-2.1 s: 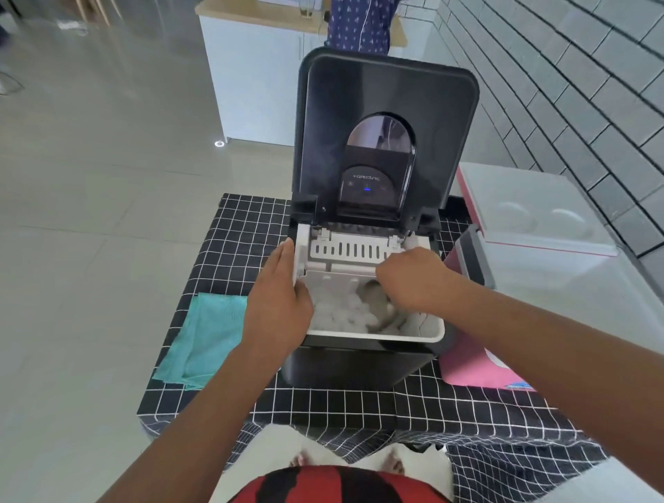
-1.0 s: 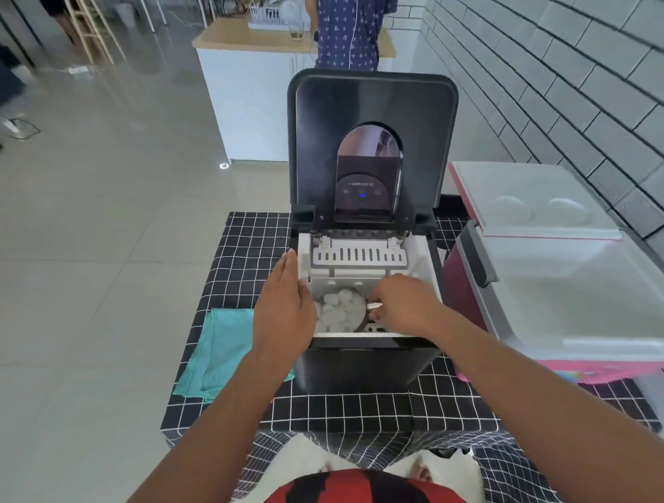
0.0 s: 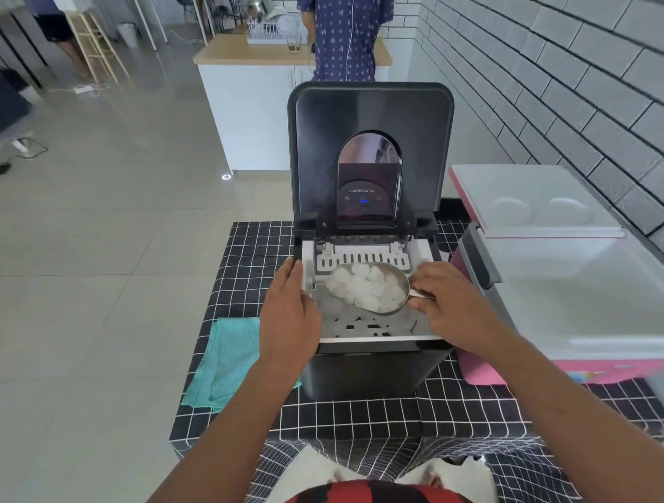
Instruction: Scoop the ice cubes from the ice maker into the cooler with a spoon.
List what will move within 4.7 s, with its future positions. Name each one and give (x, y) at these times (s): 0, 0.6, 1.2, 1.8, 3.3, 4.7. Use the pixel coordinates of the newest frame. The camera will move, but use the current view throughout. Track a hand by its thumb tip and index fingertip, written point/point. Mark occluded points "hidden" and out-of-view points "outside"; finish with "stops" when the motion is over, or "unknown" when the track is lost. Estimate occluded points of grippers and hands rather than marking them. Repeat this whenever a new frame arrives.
metal scoop: (378, 288) (492, 274) (616, 290) (611, 292) (397, 309) (361, 310)
scoopful of ice cubes: (365, 287) (477, 270) (605, 285) hidden hidden hidden
left hand: (299, 291)/(295, 260) (409, 256)/(403, 222) (521, 294)/(485, 259) (513, 296)/(493, 270) (305, 280)/(290, 248) (299, 278)/(294, 251)
right hand: (405, 299)/(406, 288) (524, 293)/(523, 288) (656, 307)/(661, 308) (662, 301)/(659, 304) (413, 283)/(414, 284) (392, 319)/(395, 318)

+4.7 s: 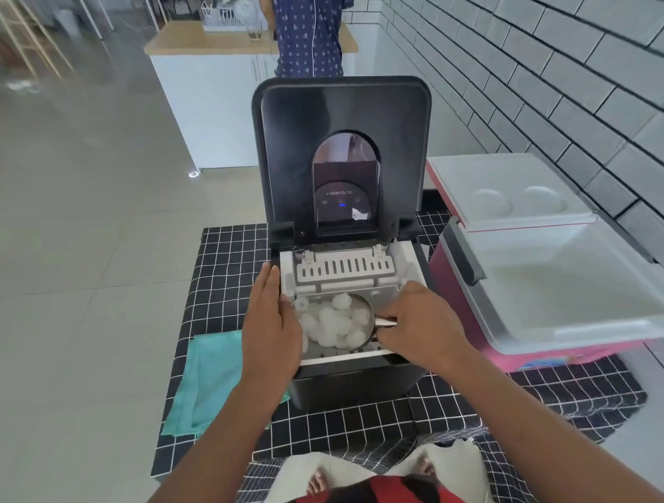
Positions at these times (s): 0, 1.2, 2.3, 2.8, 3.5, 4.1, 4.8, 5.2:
metal scoop: (348, 322) (547, 267) (586, 272) (468, 257) (386, 320) (359, 332) (336, 327) (343, 322)
scoopful of ice cubes: (334, 322) (536, 264) hidden hidden hidden hidden hidden hidden
left hand: (279, 295)/(272, 264) (481, 258)/(468, 226) (501, 279)/(482, 247) (342, 280)/(324, 247) (286, 307)/(270, 264) (287, 305)/(268, 264) (287, 305)/(269, 265) (280, 300)/(272, 267)
right hand: (381, 329)/(383, 326) (572, 292)/(599, 296) (619, 282)/(641, 289) (513, 261)/(519, 263) (390, 290)/(388, 292) (383, 331)/(395, 329) (360, 333)/(353, 320) (378, 325)/(390, 326)

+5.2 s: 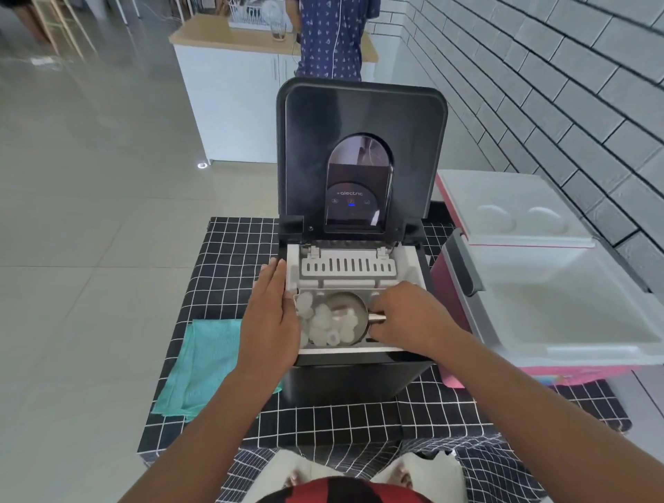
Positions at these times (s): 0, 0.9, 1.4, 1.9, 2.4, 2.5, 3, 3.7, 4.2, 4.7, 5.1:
metal scoop: (342, 318) (413, 290) (549, 283) (579, 302) (579, 285) (571, 268) (442, 252) (394, 332) (358, 313) (339, 322) (357, 328)
scoopful of ice cubes: (329, 323) (402, 291) (539, 283) (572, 304) hidden hidden hidden hidden hidden hidden hidden
left hand: (285, 289)/(280, 257) (310, 287)/(308, 254) (491, 274)/(480, 244) (490, 301)/(470, 261) (496, 295)/(471, 259) (502, 285)/(479, 259) (333, 282)/(319, 259) (294, 297)/(271, 259) stops
right hand: (377, 324)/(388, 326) (445, 310)/(444, 300) (584, 305)/(625, 311) (618, 314)/(627, 321) (613, 299)/(633, 310) (607, 285)/(628, 298) (477, 255)/(485, 262) (376, 297)/(380, 306) (381, 303)/(394, 296) (353, 310)/(360, 312) (361, 311)/(365, 311)

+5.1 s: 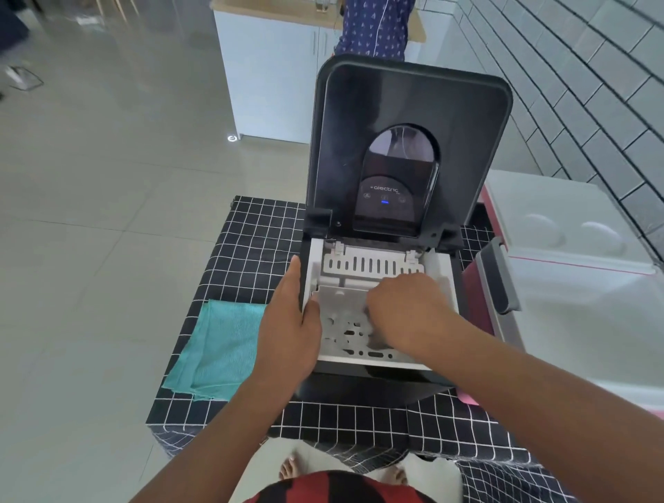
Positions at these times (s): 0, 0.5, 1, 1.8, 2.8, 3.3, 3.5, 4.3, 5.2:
metal scoop: (377, 336) (371, 329) (376, 342) (352, 340) (352, 324) (366, 320) (377, 315) (566, 322) outside
scoopful of ice cubes: hidden hidden (338, 340) (332, 341) (337, 325) (355, 322) (370, 318) (573, 318) hidden
left hand: (313, 297)/(296, 254) (312, 296)/(295, 254) (313, 295)/(295, 255) (311, 296)/(296, 257) (305, 290)/(296, 256) (296, 294)/(297, 260) (297, 296)/(298, 261) (497, 269)/(496, 238) (517, 311)/(507, 266)
right hand: (383, 318)/(387, 320) (403, 316)/(407, 313) (398, 334)/(420, 340) (373, 344)/(394, 352) (400, 334)/(407, 338) (421, 332)/(423, 335) (426, 333)/(422, 330) (621, 362)/(663, 368) outside

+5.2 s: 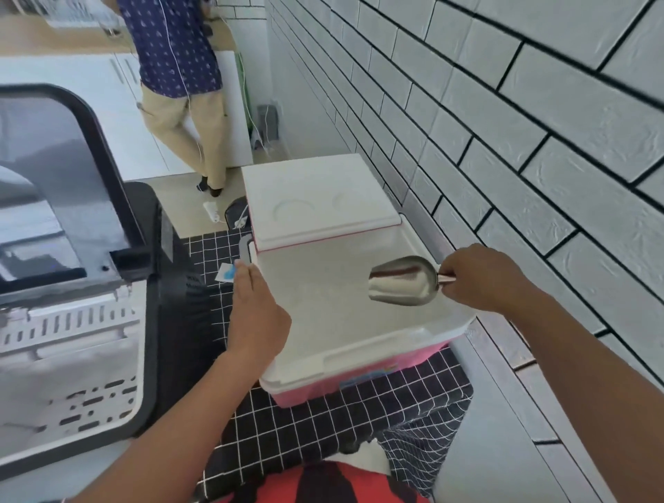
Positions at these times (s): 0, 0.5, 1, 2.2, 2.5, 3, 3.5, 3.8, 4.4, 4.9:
metal scoop: (407, 281) (280, 274) (59, 357) (24, 400) (19, 408) (20, 401) (42, 402) (43, 387) (54, 405) (74, 393)
left hand: (264, 307)/(244, 265) (158, 300)/(154, 264) outside outside outside outside outside outside outside outside
right hand: (450, 286)/(450, 286) (323, 279)/(339, 282) (134, 318)/(136, 328) (72, 341)/(56, 350) (75, 358)/(56, 368) (70, 355)/(64, 364) (82, 354)/(78, 363) (83, 350)/(79, 357) (62, 352)/(49, 362) (93, 370)/(110, 368)

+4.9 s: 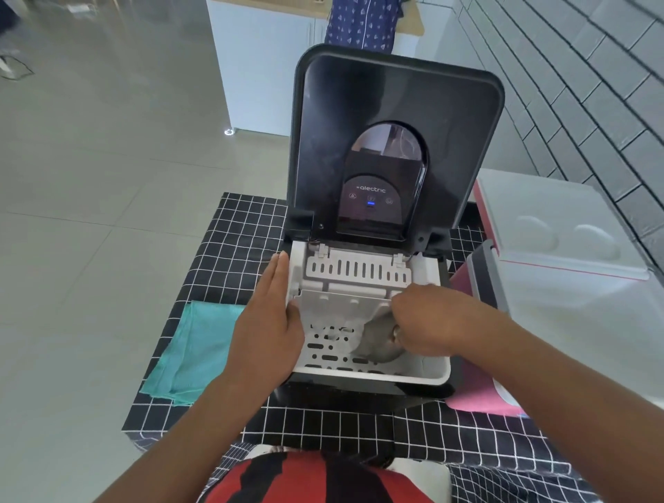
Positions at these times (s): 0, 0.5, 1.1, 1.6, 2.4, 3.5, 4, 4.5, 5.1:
metal scoop: (379, 338) (380, 335) (360, 338) (354, 339) (343, 335) (341, 316) (345, 316) (382, 303) (542, 307)
scoopful of ice cubes: hidden hidden hidden hidden (315, 330) (314, 316) (338, 320) (382, 308) (539, 314)
left hand: (290, 297)/(281, 248) (292, 297)/(281, 248) (291, 301)/(282, 251) (290, 300)/(282, 250) (289, 300)/(292, 254) (275, 297)/(281, 259) (272, 301)/(281, 262) (289, 279)/(297, 239) (464, 285)/(466, 247)
right hand: (403, 326)/(410, 328) (402, 333)/(414, 339) (383, 335)/(394, 337) (376, 337)/(388, 339) (367, 344)/(387, 348) (385, 332)/(387, 335) (379, 331)/(387, 326) (415, 325)/(413, 307) (575, 339)/(583, 330)

